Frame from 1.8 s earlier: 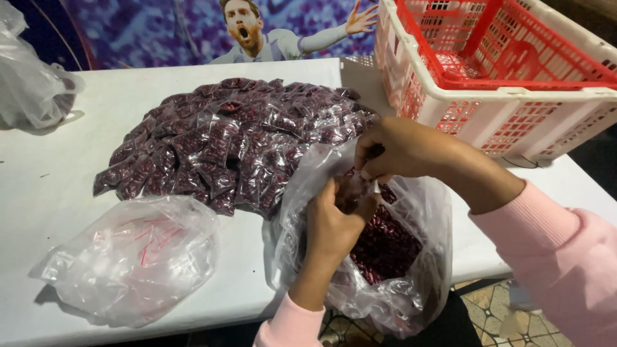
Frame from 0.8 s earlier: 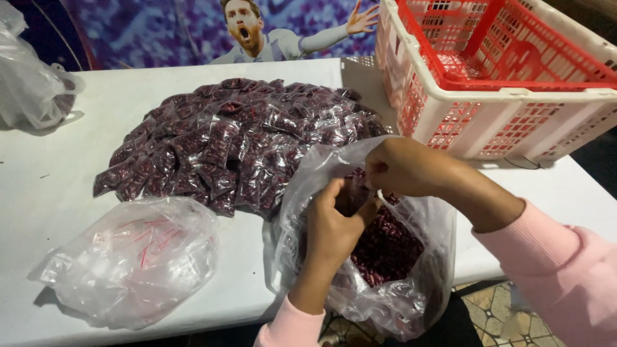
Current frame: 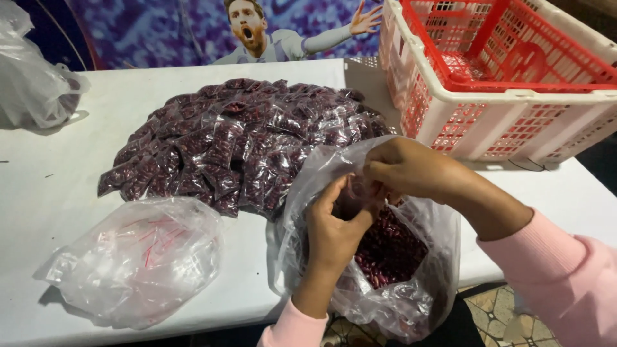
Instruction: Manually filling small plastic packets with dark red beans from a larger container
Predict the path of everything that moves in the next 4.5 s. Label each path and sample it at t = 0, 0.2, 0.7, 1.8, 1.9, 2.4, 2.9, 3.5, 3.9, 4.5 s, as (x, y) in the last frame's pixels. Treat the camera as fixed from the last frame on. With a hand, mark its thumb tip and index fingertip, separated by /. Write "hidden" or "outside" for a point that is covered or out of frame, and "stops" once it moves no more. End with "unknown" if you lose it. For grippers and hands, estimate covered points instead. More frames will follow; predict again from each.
left hand: (377, 205)/(361, 177) (376, 205)/(360, 179) (376, 199)/(353, 173) (372, 199)/(361, 199) (372, 199)/(363, 200) (378, 195)/(364, 197) (381, 195)/(363, 187) (377, 199)/(358, 183) (376, 199)/(357, 181) (380, 197)/(364, 194)
right hand: (364, 172)/(365, 187) (370, 169)/(366, 188) (373, 234)/(369, 216) (357, 179)/(353, 175) (358, 178)/(356, 175) (359, 176)/(347, 176) (360, 168)/(350, 178) (380, 184)/(372, 181) (378, 204)/(373, 205) (355, 180)/(346, 176)

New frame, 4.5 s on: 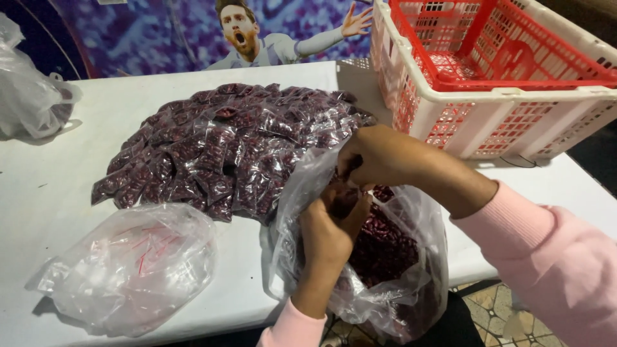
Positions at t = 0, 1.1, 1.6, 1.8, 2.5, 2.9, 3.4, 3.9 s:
small clear bean packet: (345, 200) (347, 199) (348, 203) (348, 203) (356, 196) (367, 196) (374, 196) (371, 206)
left hand: (372, 198)/(356, 195) (372, 197)/(352, 189) (375, 200)/(352, 184) (372, 203)/(351, 182) (370, 208)/(360, 199) (378, 211)/(359, 210) (369, 213)/(362, 211) (338, 197)/(337, 225)
right hand: (347, 182)/(338, 178) (362, 180)/(344, 187) (369, 195)/(351, 200) (360, 194)/(350, 189) (373, 185)/(368, 181) (378, 179)/(376, 177) (390, 175)/(388, 174) (384, 177)/(384, 179)

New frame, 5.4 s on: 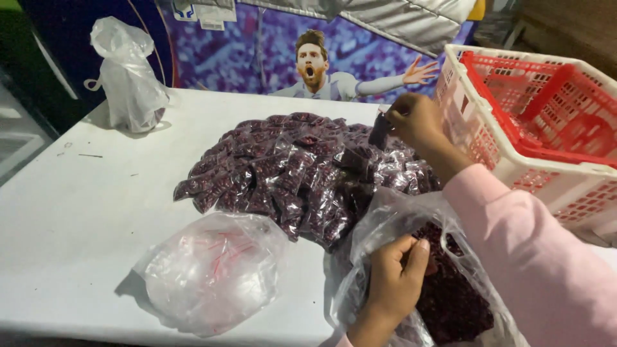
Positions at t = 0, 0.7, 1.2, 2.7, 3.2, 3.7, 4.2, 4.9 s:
small clear bean packet: (381, 131) (355, 156) hidden hidden hidden hidden hidden hidden
small clear bean packet: hidden hidden hidden hidden (241, 241) (348, 251) (453, 287) (479, 285)
left hand: (424, 242)/(414, 270) (424, 239)/(428, 262) (372, 239)/(387, 259) (238, 262)/(236, 247) (213, 241)/(214, 235) (333, 256)/(311, 241) (439, 278)/(420, 275) (446, 293)/(438, 284)
right hand: (390, 115)/(388, 116) (361, 143)/(356, 143) (310, 158)/(306, 158) (272, 256)/(257, 247) (277, 252)/(263, 239) (366, 257)/(372, 231) (471, 306)/(468, 285) (509, 315)/(518, 300)

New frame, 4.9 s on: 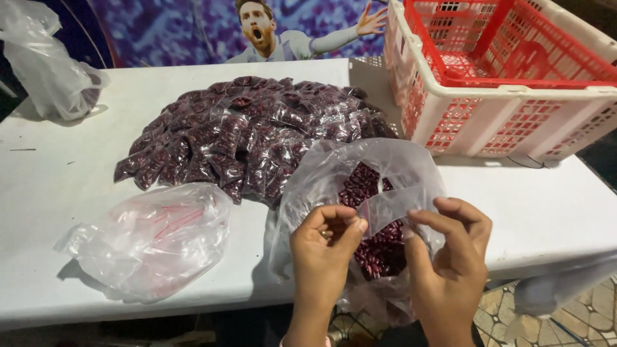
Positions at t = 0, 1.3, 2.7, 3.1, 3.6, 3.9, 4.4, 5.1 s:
small clear bean packet: (388, 209) (374, 233) (355, 196) (362, 192) (359, 194) (355, 195) (355, 195) (360, 194)
left hand: (364, 223)/(356, 215) (383, 252)/(382, 205) (377, 205)/(357, 175) (380, 205)/(363, 174) (380, 203)/(362, 174) (378, 203)/(359, 170) (372, 203)/(358, 174) (366, 194)/(352, 173)
right hand: (410, 230)/(414, 215) (392, 228)/(390, 235) (368, 214)/(365, 209) (374, 175)/(372, 182) (366, 183)/(366, 191) (364, 187)/(366, 193) (365, 185)/(366, 189) (379, 179)/(371, 189)

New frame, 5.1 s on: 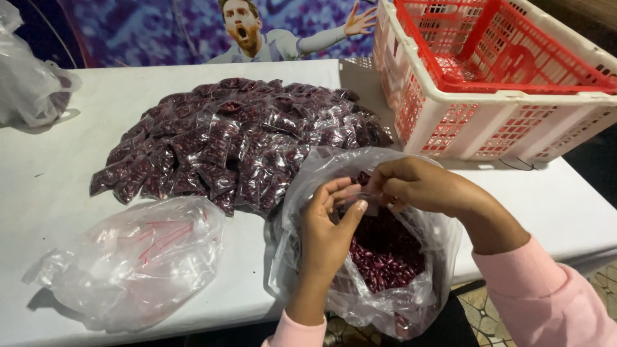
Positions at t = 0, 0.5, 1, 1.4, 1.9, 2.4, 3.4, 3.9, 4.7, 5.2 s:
left hand: (366, 204)/(351, 181) (365, 206)/(351, 181) (375, 221)/(352, 177) (369, 220)/(354, 179) (374, 215)/(357, 183) (373, 214)/(357, 188) (377, 209)/(363, 203) (379, 208)/(365, 206) (378, 211)/(367, 201) (382, 211)/(346, 174)
right hand: (379, 187)/(369, 196) (375, 202)/(372, 206) (373, 198)/(375, 204) (369, 198)/(372, 207) (371, 201)/(362, 198) (377, 212)/(370, 207) (367, 188)/(353, 190) (371, 186)/(351, 192) (370, 203)/(366, 204) (376, 173)/(374, 177)

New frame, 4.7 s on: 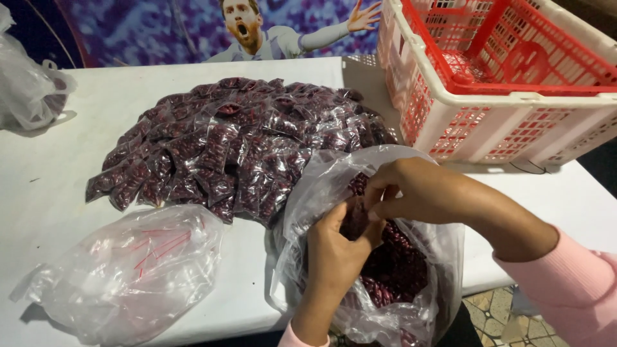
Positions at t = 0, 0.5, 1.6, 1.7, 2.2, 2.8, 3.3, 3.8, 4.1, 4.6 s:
left hand: (384, 222)/(372, 211) (388, 223)/(350, 183) (374, 220)/(354, 190) (373, 219)/(353, 189) (375, 218)/(354, 189) (383, 215)/(371, 204) (386, 214)/(366, 212) (390, 215)/(368, 206) (380, 216)/(366, 206) (382, 218)/(356, 192)
right hand: (375, 213)/(371, 213) (382, 183)/(379, 186) (384, 209)/(377, 218) (389, 198)/(375, 200) (378, 221)/(365, 212) (369, 185)/(364, 183) (369, 186)/(360, 187) (373, 189)/(360, 197) (380, 181)/(368, 191) (375, 216)/(368, 207)

